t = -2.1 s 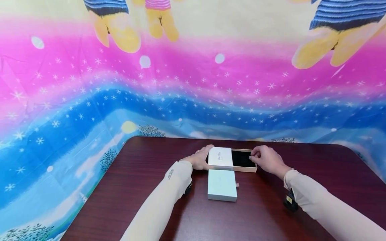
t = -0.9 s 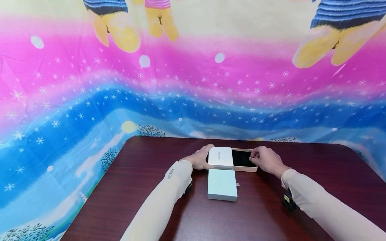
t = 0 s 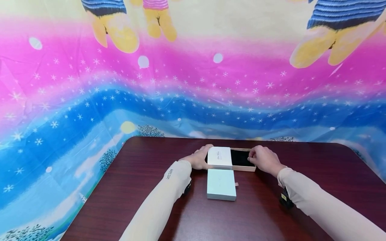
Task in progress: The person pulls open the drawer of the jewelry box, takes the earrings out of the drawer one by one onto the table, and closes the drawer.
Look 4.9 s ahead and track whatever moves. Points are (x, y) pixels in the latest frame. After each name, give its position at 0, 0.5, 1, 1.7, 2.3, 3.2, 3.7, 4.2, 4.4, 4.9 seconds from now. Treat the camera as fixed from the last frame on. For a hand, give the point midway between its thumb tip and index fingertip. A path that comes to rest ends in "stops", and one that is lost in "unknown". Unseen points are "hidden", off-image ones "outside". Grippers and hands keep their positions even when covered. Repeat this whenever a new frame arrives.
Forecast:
right hand: (251, 160) (251, 159) (252, 158) (252, 157) (253, 157) (256, 156) (257, 156) (259, 156) stops

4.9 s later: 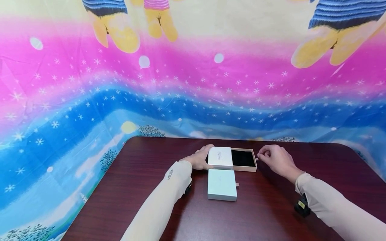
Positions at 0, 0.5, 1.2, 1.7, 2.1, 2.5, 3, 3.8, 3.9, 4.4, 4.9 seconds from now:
right hand: (262, 156) (264, 156) (268, 158) (270, 158) (272, 157) (273, 158) (273, 160) (273, 161) stops

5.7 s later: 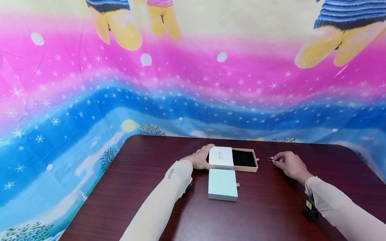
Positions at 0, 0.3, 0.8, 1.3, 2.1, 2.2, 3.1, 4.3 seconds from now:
right hand: (276, 163) (277, 162) (276, 163) (277, 163) (277, 161) (277, 160) (270, 157) (262, 159)

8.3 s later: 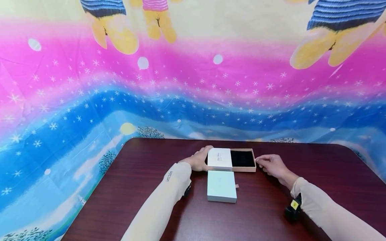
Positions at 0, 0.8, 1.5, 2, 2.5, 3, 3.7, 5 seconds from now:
jewelry box drawer with black lining: (243, 160) (243, 160) (242, 160) (240, 160) (239, 160) (238, 160) stops
right hand: (258, 161) (258, 161) (255, 161) (254, 162) (252, 162) (250, 161) (248, 161) (244, 161)

